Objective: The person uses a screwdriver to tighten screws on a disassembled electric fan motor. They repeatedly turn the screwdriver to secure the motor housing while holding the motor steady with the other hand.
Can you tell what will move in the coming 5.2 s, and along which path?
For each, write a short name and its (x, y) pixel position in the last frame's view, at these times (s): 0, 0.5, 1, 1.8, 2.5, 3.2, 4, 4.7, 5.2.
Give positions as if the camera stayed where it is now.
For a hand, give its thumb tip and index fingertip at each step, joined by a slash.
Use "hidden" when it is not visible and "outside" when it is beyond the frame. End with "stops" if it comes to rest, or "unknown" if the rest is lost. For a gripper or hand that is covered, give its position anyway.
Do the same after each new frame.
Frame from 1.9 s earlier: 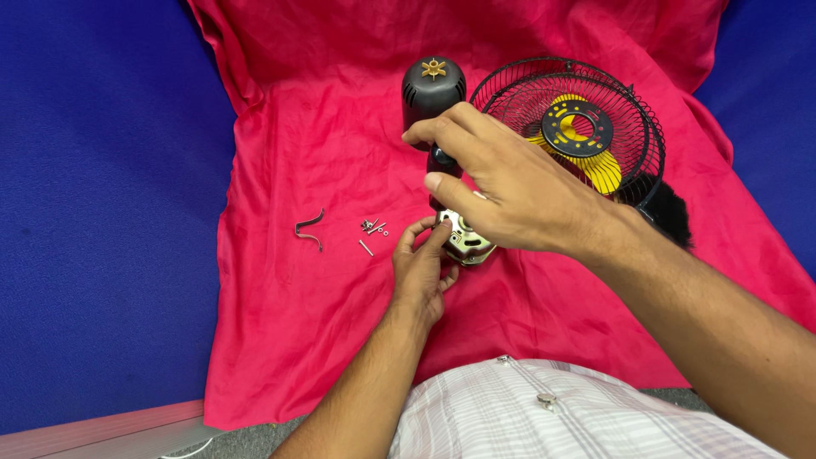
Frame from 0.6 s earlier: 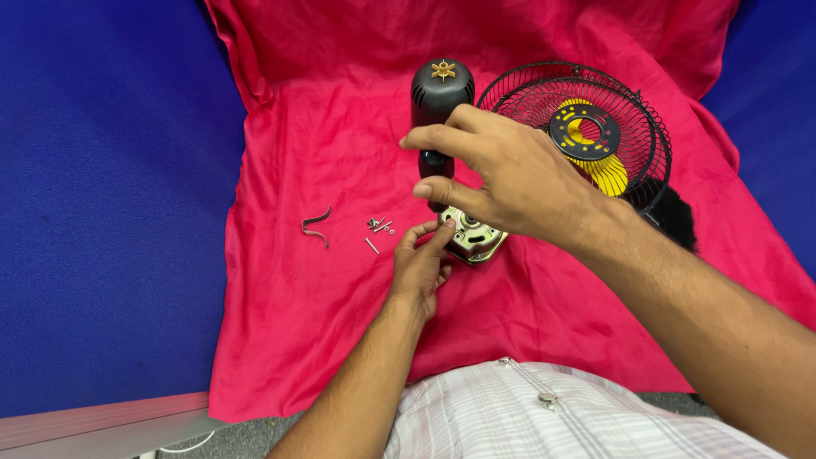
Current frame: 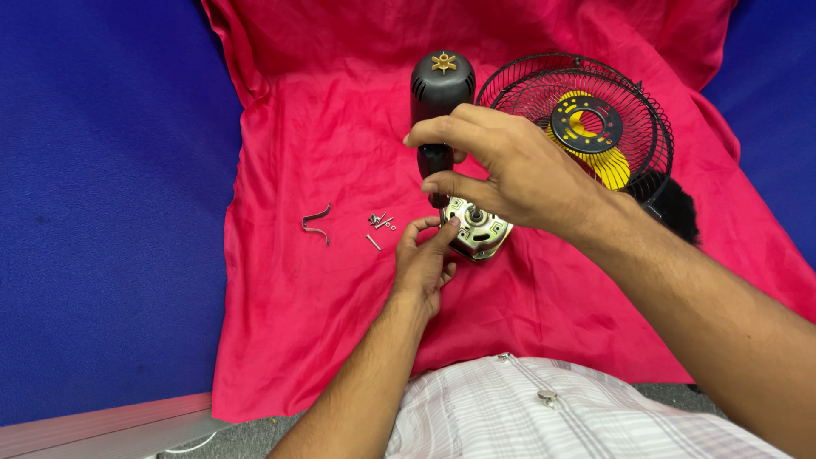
black-handled screwdriver: (436, 173) (438, 173) (437, 172) (446, 169) (435, 168) (439, 172) (450, 164) stops
right hand: (430, 191)/(412, 139) (445, 177)/(415, 130) (448, 181)/(428, 140) (431, 184)/(436, 138) (426, 172)/(430, 134) (438, 173)/(426, 136) (441, 165)/(447, 120) (447, 167)/(443, 124) (436, 178)/(446, 126)

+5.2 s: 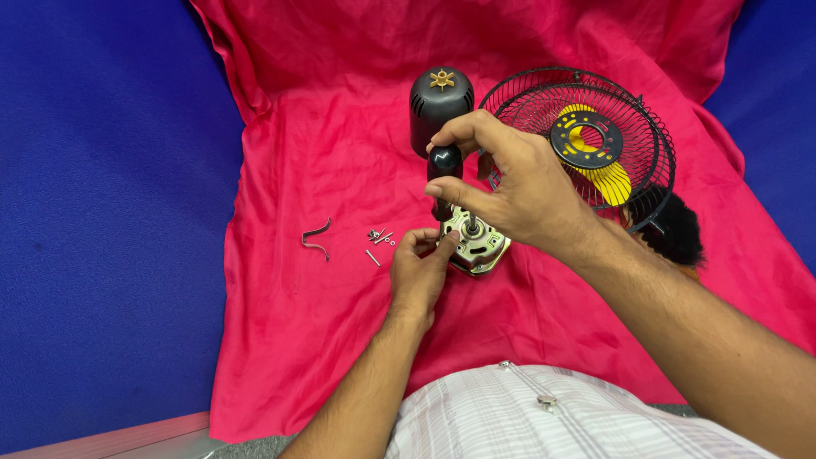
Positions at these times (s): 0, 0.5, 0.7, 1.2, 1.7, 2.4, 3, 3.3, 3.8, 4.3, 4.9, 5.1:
left hand: (455, 234)/(441, 235) (451, 229)/(441, 231) (450, 230)/(442, 229) (445, 231)/(446, 227) (438, 231)/(449, 223) (448, 229)/(439, 227) stops
right hand: (431, 192)/(440, 144) (446, 171)/(434, 132) (446, 172)/(432, 136) (451, 161)/(434, 129) (439, 182)/(430, 150) (429, 191)/(436, 145) (439, 186)/(436, 147) (437, 184)/(434, 142) (443, 184)/(431, 145) (445, 182)/(433, 141) stops

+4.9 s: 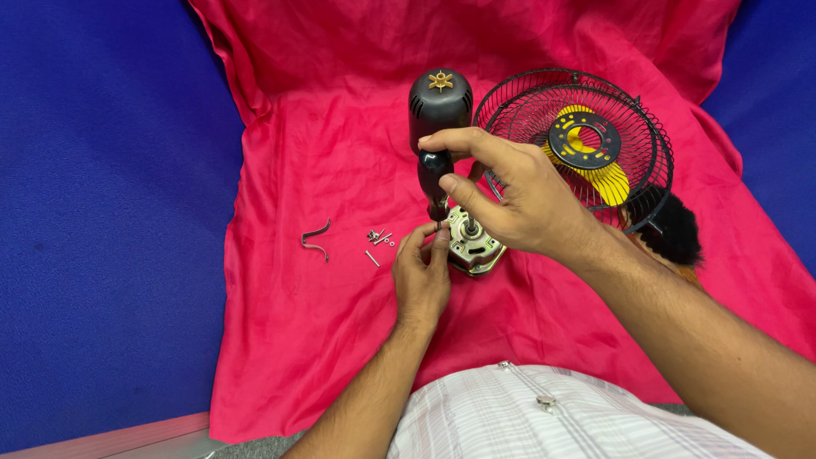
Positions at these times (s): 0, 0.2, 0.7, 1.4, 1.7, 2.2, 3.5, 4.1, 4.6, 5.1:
black-handled screwdriver: (435, 185) (437, 183) (441, 186) (439, 189) (431, 191) (439, 187) (438, 200) (441, 200) (439, 200) (434, 203)
left hand: (445, 228)/(444, 225) (446, 228)/(445, 225) (446, 230)/(442, 227) (445, 235)/(443, 235) (439, 237)/(443, 231) (441, 240)/(447, 234) (440, 243)/(440, 238) (444, 244)/(437, 240) (441, 245)/(439, 241) (437, 243)/(436, 240)
right hand: (447, 185)/(428, 142) (449, 181)/(433, 141) (433, 190)/(438, 151) (444, 190)/(439, 150) (436, 197)/(443, 153) (446, 184)/(431, 138) (445, 197)/(448, 161) (435, 211)/(435, 169) (444, 202)/(437, 160) (443, 207)/(429, 166)

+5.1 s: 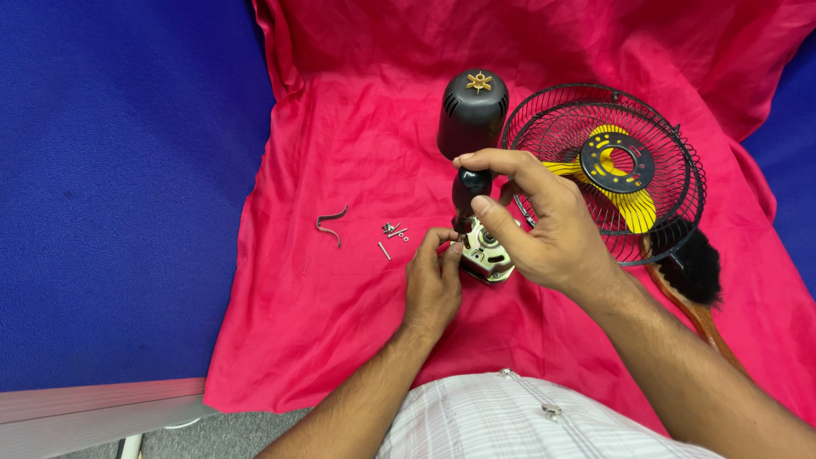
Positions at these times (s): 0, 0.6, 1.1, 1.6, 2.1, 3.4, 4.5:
right hand: (476, 205)/(468, 162) (463, 209)/(490, 161) (474, 207)/(473, 158) (467, 208)/(482, 159) (486, 201)/(482, 159) (477, 210)/(474, 154) (483, 206)/(482, 157)

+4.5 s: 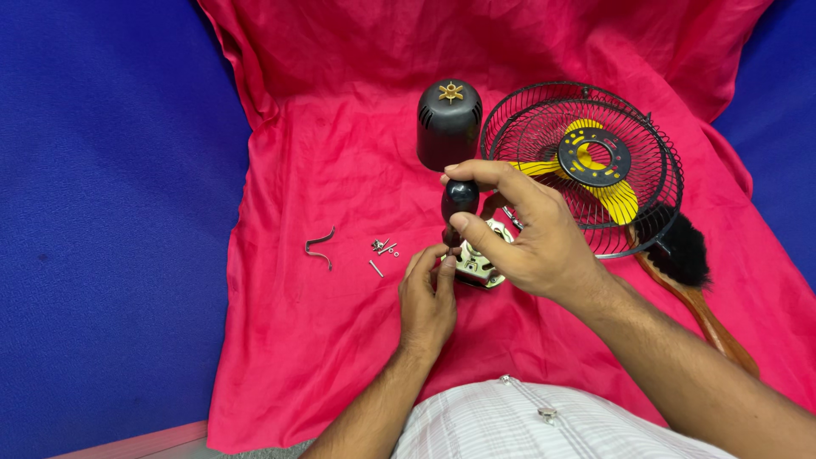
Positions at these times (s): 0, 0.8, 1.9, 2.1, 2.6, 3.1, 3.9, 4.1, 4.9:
right hand: (462, 220)/(454, 172) (456, 219)/(461, 171) (456, 224)/(462, 179) (476, 214)/(463, 170) (464, 226)/(464, 178) (453, 221)/(472, 179) (459, 219)/(470, 176) (450, 232)/(461, 191) (446, 232)/(461, 188)

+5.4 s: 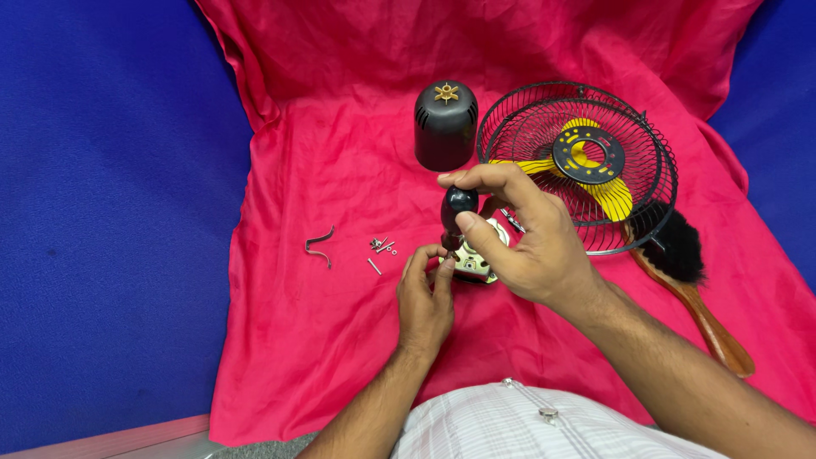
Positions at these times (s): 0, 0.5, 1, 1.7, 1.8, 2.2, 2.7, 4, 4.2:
right hand: (467, 220)/(465, 183) (460, 212)/(449, 180) (454, 207)/(455, 175) (457, 211)/(448, 174) (458, 209)/(443, 171) (448, 212)/(454, 172) (447, 207)/(451, 174) (473, 212)/(474, 175) (461, 219)/(476, 180)

